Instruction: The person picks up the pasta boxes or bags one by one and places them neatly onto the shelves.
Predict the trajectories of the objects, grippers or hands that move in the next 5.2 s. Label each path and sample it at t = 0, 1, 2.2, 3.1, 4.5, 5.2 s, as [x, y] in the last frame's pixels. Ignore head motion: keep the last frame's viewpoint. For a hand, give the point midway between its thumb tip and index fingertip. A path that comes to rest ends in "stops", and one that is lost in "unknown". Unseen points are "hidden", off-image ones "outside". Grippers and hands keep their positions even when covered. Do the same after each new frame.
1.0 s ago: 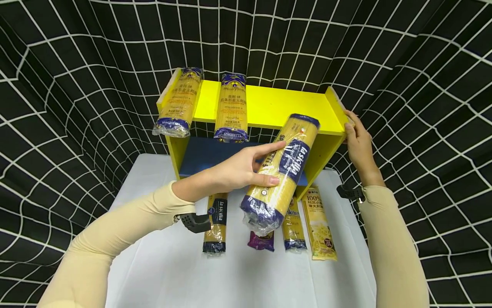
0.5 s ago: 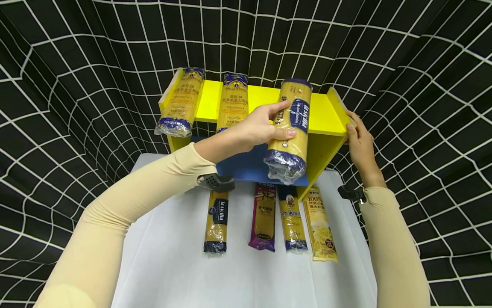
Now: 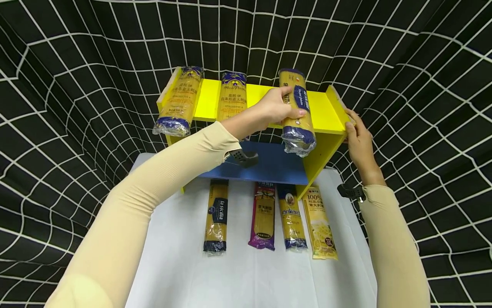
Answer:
left hand: [305, 100] [300, 105] [295, 110] [294, 93] [276, 173] [240, 208]

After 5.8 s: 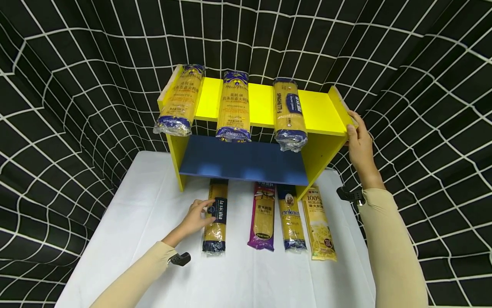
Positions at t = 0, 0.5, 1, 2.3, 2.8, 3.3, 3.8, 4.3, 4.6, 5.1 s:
dark navy La Sicilia pasta bag: [216, 217] [216, 217] [216, 217] [218, 216] [219, 216] [219, 216] [218, 216] [225, 215] [232, 220] [245, 224]
left hand: [219, 210] [216, 210] [220, 208] [224, 207] [224, 209] [224, 208] [223, 208] [229, 206] [237, 211] [251, 214]

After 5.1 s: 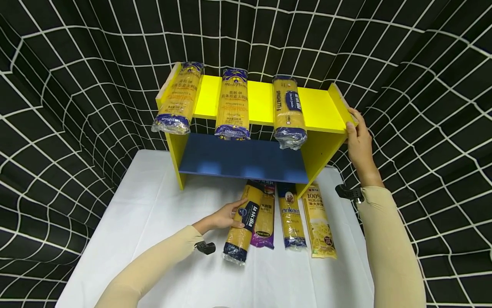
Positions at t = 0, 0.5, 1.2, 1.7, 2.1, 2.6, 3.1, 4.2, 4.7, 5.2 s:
dark navy La Sicilia pasta bag: [244, 222] [255, 224] [267, 224] [279, 214] [289, 206] [305, 186] [321, 145] [325, 122] stops
left hand: [251, 212] [262, 215] [276, 215] [287, 201] [299, 192] [315, 167] [330, 127] [331, 103] [331, 114] [331, 119]

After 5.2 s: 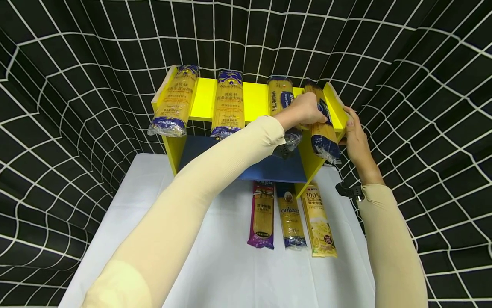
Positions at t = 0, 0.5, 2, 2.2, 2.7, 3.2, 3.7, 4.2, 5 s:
dark navy La Sicilia pasta bag: [321, 122] [321, 123] [325, 121] [326, 120] [331, 118] stops
left hand: [326, 118] [324, 117] [328, 124] [329, 126] [334, 126] [335, 125] [339, 124] [344, 142] [343, 138]

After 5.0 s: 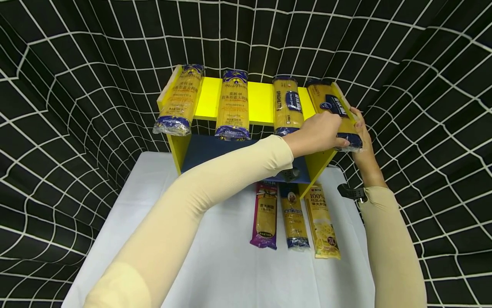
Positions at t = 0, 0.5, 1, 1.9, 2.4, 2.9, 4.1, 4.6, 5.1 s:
left hand: [348, 138] [344, 132] [302, 127] [171, 87] [169, 94] stops
right hand: [359, 114] [358, 114] [358, 114] [356, 114] [358, 113] [359, 114] [282, 210] [273, 215] [272, 213]

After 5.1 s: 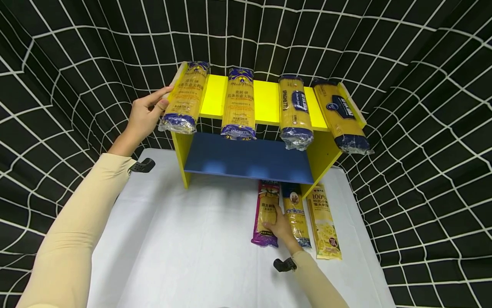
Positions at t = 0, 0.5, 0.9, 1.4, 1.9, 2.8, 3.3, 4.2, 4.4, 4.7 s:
magenta spaghetti bag: [267, 213] [266, 212] [266, 210] [267, 212] [259, 214] [231, 221] [225, 217] [228, 185] [227, 180] [226, 175]
right hand: [274, 212] [272, 210] [271, 208] [272, 210] [263, 212] [239, 225] [234, 221] [234, 188] [233, 183] [233, 177]

